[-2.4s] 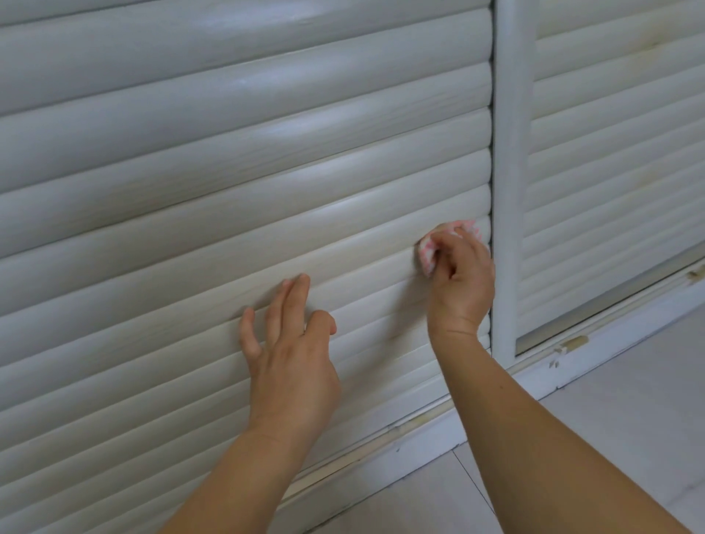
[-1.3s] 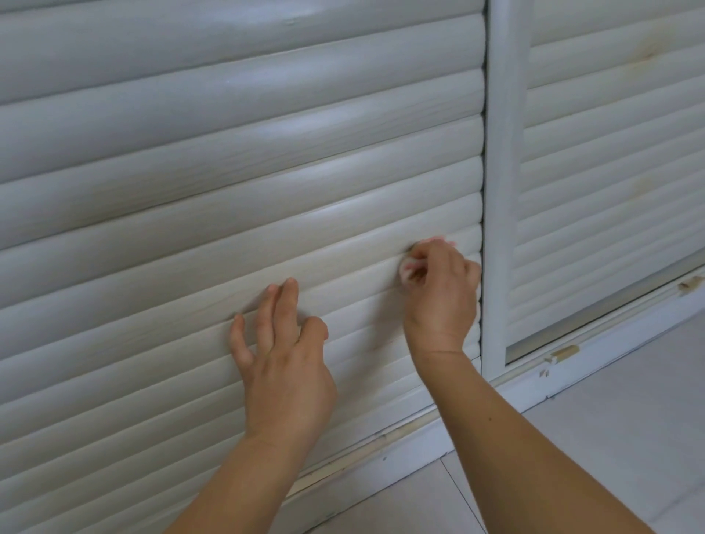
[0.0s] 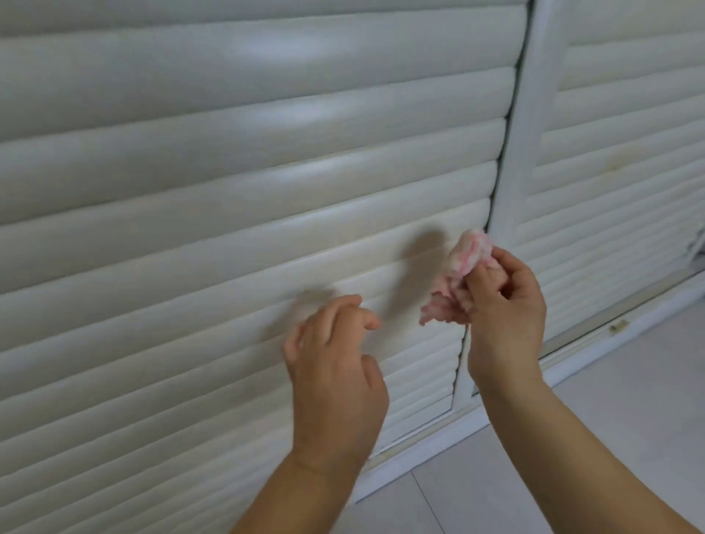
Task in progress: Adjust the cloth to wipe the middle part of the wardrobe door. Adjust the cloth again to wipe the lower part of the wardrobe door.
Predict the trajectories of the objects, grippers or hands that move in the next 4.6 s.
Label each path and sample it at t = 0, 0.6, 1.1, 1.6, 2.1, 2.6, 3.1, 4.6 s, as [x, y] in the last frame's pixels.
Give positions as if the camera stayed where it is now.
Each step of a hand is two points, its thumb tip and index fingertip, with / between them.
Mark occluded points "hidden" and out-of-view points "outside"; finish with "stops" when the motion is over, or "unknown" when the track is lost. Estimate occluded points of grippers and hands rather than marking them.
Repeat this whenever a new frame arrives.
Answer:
pink and white cloth: [460, 277] outside hidden hidden hidden hidden hidden hidden
left hand: [350, 362]/[378, 325] outside unknown
right hand: [469, 261]/[477, 250] outside unknown

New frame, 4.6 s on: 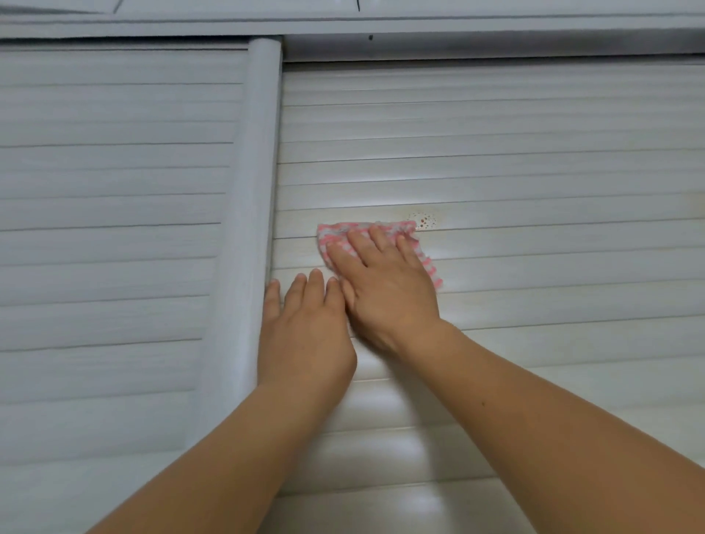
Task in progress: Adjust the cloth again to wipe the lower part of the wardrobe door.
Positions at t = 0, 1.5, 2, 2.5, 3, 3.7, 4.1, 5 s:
pink and white cloth: [369, 237] [507, 220] [407, 215] [479, 209] [346, 207] [415, 212] [503, 235] [627, 226]
left hand: [330, 305]/[334, 258] [390, 324]/[362, 260] [369, 304]/[363, 258] [367, 305]/[362, 263] [354, 313]/[342, 302] [376, 314]/[356, 301] [411, 300]/[413, 274] [513, 288]/[503, 275]
right hand: [340, 270]/[328, 237] [466, 230]/[476, 206] [383, 239]/[370, 208] [441, 221]/[446, 194] [331, 226]/[315, 203] [389, 241]/[375, 212] [488, 269]/[465, 237] [596, 253]/[586, 215]

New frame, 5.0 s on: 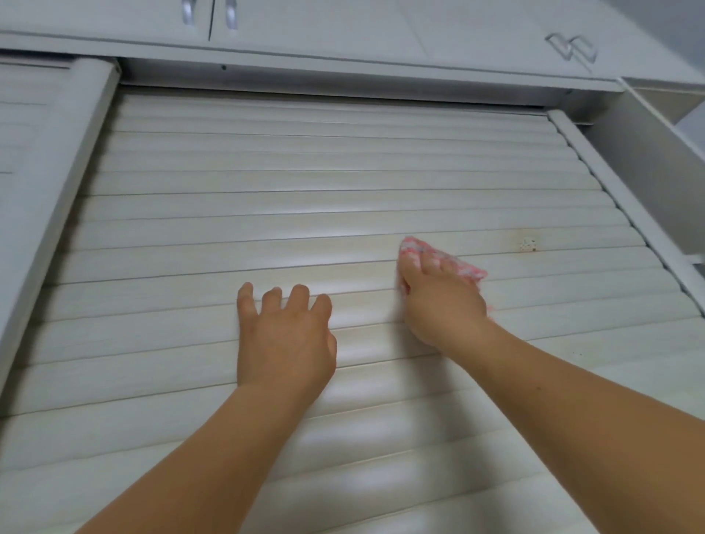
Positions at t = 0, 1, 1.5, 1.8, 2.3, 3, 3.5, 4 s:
pink and white cloth: [438, 261] [428, 232] [457, 230] [500, 230] [598, 229] [479, 226] [597, 235] [487, 248]
left hand: [321, 328]/[320, 313] [323, 283]/[329, 273] [426, 281]/[437, 266] [439, 277]/[445, 260] [444, 282]/[444, 268] [451, 282]/[444, 263] [450, 286]/[443, 253] [446, 284]/[439, 257]
right hand: [413, 287]/[409, 250] [414, 255]/[395, 228] [448, 252]/[425, 226] [493, 251]/[466, 224] [587, 246]/[565, 235] [482, 240]/[460, 230] [582, 252]/[567, 240] [489, 272]/[475, 261]

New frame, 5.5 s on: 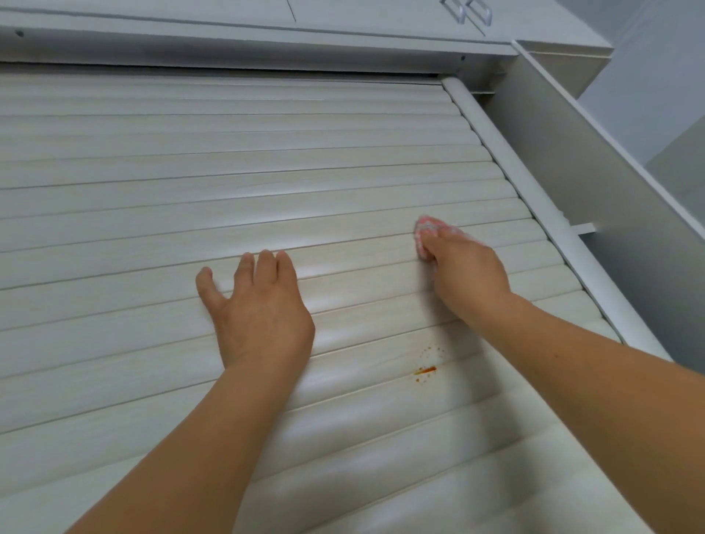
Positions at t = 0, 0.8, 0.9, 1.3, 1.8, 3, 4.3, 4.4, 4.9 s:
pink and white cloth: [437, 232] [529, 240] [535, 231] [416, 235] [422, 228] [315, 224] [364, 265] [315, 283] [323, 320]
left hand: [272, 295]/[280, 240] [356, 280]/[363, 241] [354, 280]/[359, 250] [348, 286]/[357, 265] [348, 263]/[365, 247] [204, 347]/[238, 314] [177, 421]/[226, 380] [186, 430]/[231, 391] [216, 441]/[250, 393]
right hand: [436, 258]/[421, 256] [549, 256]/[529, 251] [529, 249]/[512, 242] [406, 256]/[381, 238] [432, 245]/[405, 228] [287, 248]/[266, 229] [367, 298]/[351, 291] [314, 319]/[296, 287] [328, 343]/[291, 329]

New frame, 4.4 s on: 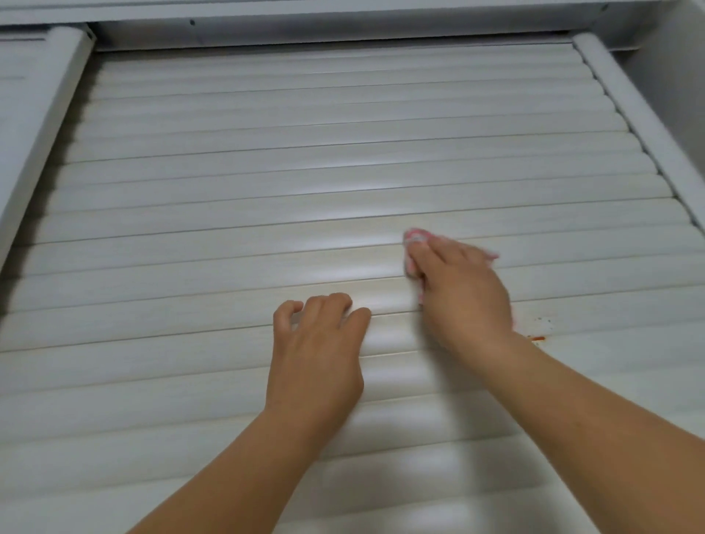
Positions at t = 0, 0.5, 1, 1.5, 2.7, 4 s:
pink and white cloth: [432, 247] [440, 279] [581, 266] [436, 294] [610, 331] [605, 341]
left hand: [331, 351]/[358, 329] [350, 364]/[373, 333] [379, 359]/[403, 338] [389, 358]/[409, 334] [405, 374]/[424, 353] [392, 400]/[418, 374]
right hand: [430, 279]/[411, 249] [446, 300]/[408, 285] [583, 281]/[571, 289] [422, 316]/[391, 290] [601, 358]/[585, 311] [633, 352]/[595, 333]

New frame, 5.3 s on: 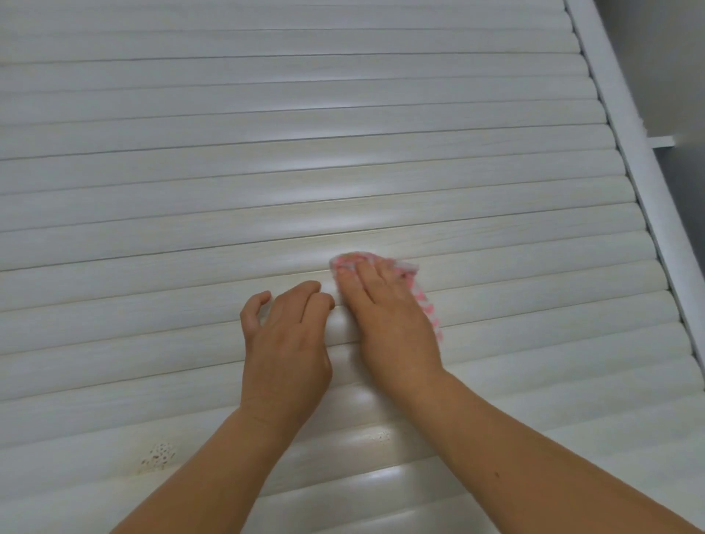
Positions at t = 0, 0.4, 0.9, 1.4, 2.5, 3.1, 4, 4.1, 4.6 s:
pink and white cloth: [380, 272] [419, 238] [398, 271] [394, 272] [535, 284] [544, 284] [585, 312] [546, 320] [411, 346]
left hand: [299, 334]/[327, 309] [289, 342]/[322, 322] [274, 357]/[306, 329] [326, 348]/[348, 327] [398, 329]/[416, 313] [410, 341]/[423, 319] [417, 397]/[437, 370] [408, 400]/[430, 374] [313, 420]/[339, 396]
right hand: [370, 309]/[348, 272] [403, 267]/[389, 214] [404, 309]/[368, 270] [397, 310]/[362, 281] [550, 307]/[529, 279] [558, 304]/[537, 286] [617, 350]/[577, 305] [562, 349]/[528, 314] [401, 376]/[377, 339]

